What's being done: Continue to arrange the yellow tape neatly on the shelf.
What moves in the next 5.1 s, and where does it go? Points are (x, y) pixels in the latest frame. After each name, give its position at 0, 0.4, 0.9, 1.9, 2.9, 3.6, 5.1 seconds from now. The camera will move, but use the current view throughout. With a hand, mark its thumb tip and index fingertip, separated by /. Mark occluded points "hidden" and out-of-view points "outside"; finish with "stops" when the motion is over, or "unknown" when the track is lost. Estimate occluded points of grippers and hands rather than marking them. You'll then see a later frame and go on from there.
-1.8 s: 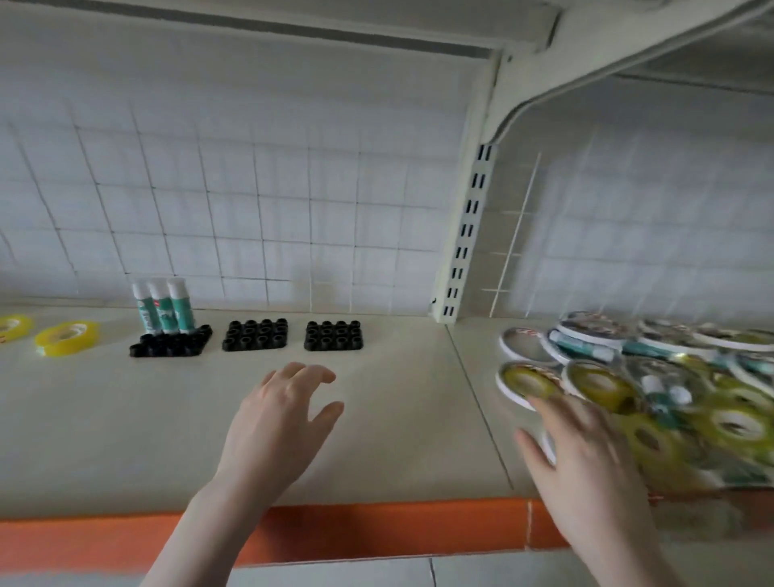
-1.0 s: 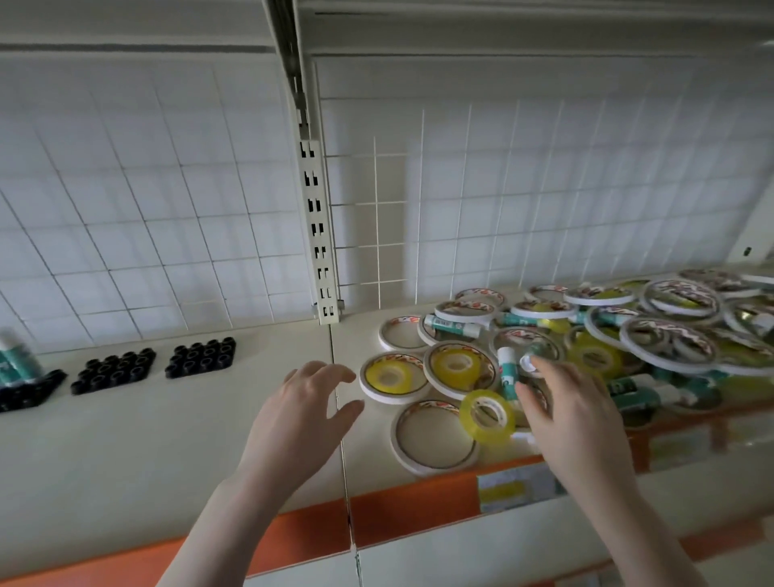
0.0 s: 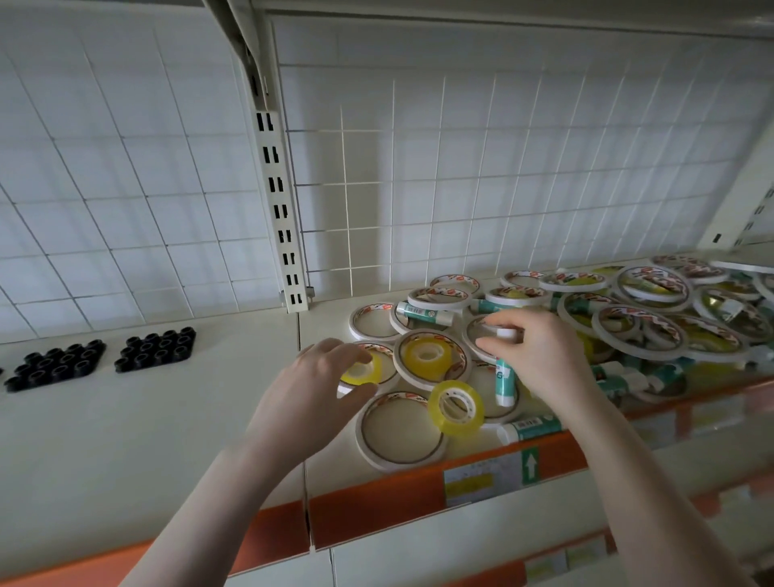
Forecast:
green and white glue stick: (505, 368) (517, 387) (525, 383) (122, 373) outside outside outside
yellow tape roll: (455, 407) (455, 408) (452, 407) outside outside outside outside
left hand: (378, 378)/(374, 354) (466, 431)/(451, 376) (468, 440)/(455, 388) outside outside outside outside
right hand: (478, 337)/(484, 312) (523, 372)/(513, 349) (534, 376)/(529, 346) (120, 351)/(111, 350) outside outside outside

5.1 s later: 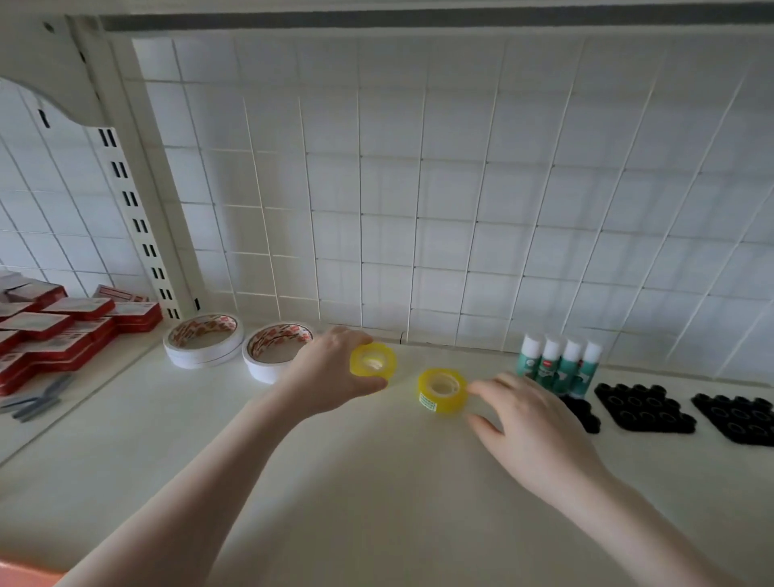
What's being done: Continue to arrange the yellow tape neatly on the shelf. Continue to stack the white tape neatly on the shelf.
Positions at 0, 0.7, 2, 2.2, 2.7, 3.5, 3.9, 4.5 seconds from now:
left hand: (388, 377)/(375, 333) (381, 377)/(368, 335) (385, 387)/(370, 354) (383, 393)/(362, 361) (412, 384)/(403, 325) outside outside outside
right hand: (464, 399)/(456, 376) (470, 406)/(461, 381) (485, 415)/(473, 397) (484, 414)/(476, 403) (574, 468)/(568, 434) outside outside outside

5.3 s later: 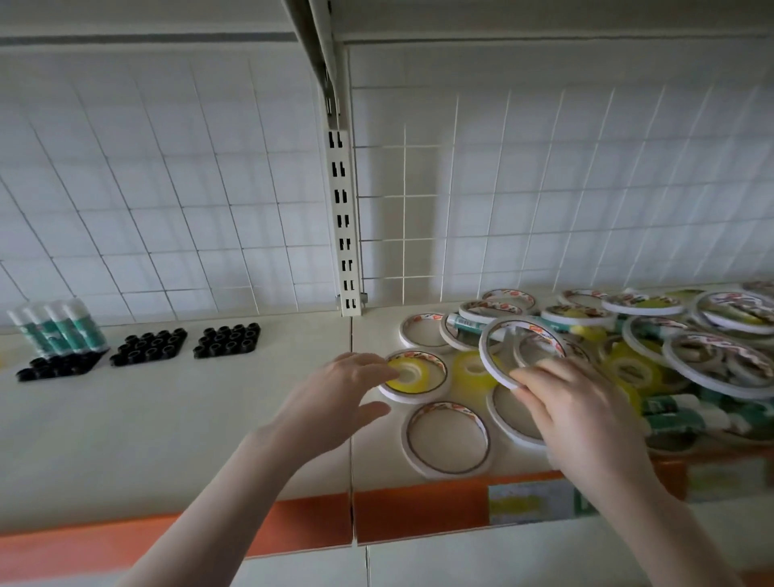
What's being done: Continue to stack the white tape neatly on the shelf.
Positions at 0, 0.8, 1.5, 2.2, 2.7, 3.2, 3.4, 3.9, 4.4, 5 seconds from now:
white tape ring: (522, 352) (516, 363) (237, 387) outside outside outside outside outside outside outside
white tape ring: (412, 375) (388, 356) (8, 438) outside outside outside outside outside outside outside
left hand: (390, 403)/(403, 366) (383, 399)/(380, 392) (10, 491)/(29, 482) outside outside outside outside outside outside outside
right hand: (527, 397)/(526, 389) (518, 407)/(518, 397) (216, 432)/(227, 430) outside outside outside outside outside outside outside

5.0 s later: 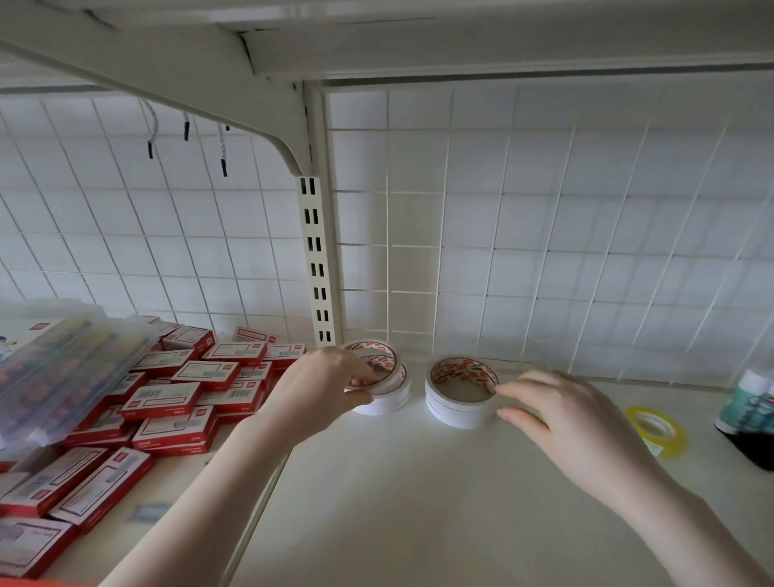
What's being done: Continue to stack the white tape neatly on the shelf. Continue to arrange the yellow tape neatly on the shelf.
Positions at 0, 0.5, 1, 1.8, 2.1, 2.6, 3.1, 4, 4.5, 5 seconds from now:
left hand: (373, 389)/(374, 383) (384, 395)/(386, 382) (388, 393)/(383, 393) (382, 400)/(385, 390) (380, 401)/(385, 384) (393, 447)/(384, 407) (543, 538)/(526, 484) outside outside outside
right hand: (503, 424)/(503, 406) (529, 468)/(529, 440) (525, 478)/(524, 451) (523, 479)/(522, 456) (527, 484)/(530, 464) (618, 506)/(631, 489) outside outside outside outside

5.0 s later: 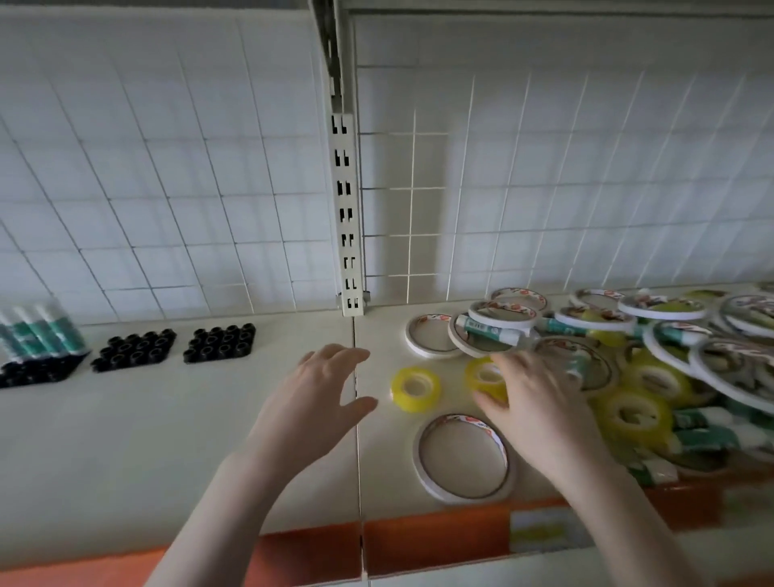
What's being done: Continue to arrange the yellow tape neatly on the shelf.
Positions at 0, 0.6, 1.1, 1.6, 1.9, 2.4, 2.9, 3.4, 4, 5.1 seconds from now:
yellow tape roll: (416, 389) (416, 389) (420, 385) (321, 393) (125, 438) outside outside outside outside outside
yellow tape roll: (489, 378) (513, 366) (549, 377) (460, 380) (304, 397) outside outside outside outside outside
left hand: (380, 389)/(374, 335) (405, 385)/(398, 337) (441, 393)/(431, 349) (351, 401)/(322, 346) (162, 442)/(129, 377) outside outside outside outside outside
right hand: (469, 382)/(484, 357) (494, 372)/(503, 320) (530, 413)/(545, 354) (446, 423)/(452, 365) (288, 447)/(296, 384) outside outside outside outside outside

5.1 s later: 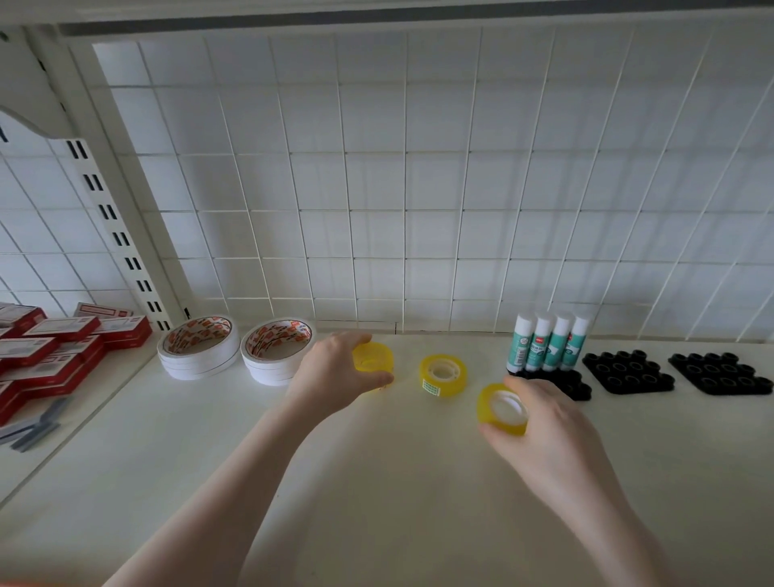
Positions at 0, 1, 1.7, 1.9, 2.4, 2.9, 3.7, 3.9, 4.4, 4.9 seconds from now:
yellow tape roll: (505, 409) (464, 362) (442, 362) (442, 362) (444, 363) (443, 363) (445, 369) (445, 369) (445, 369) hidden
left hand: (392, 371)/(369, 327) (388, 373)/(370, 310) (370, 394)/(361, 330) (373, 397)/(365, 334) (371, 402)/(362, 340) (378, 407)/(365, 345) (379, 435)/(355, 378) (412, 457)/(391, 395) (719, 509)/(675, 428) outside
right hand: (485, 412)/(499, 371) (445, 375)/(456, 348) (424, 381)/(431, 329) (424, 381)/(430, 331) (425, 385)/(432, 334) (427, 394)/(435, 326) (462, 374)/(464, 333) (542, 410)/(537, 373) outside outside

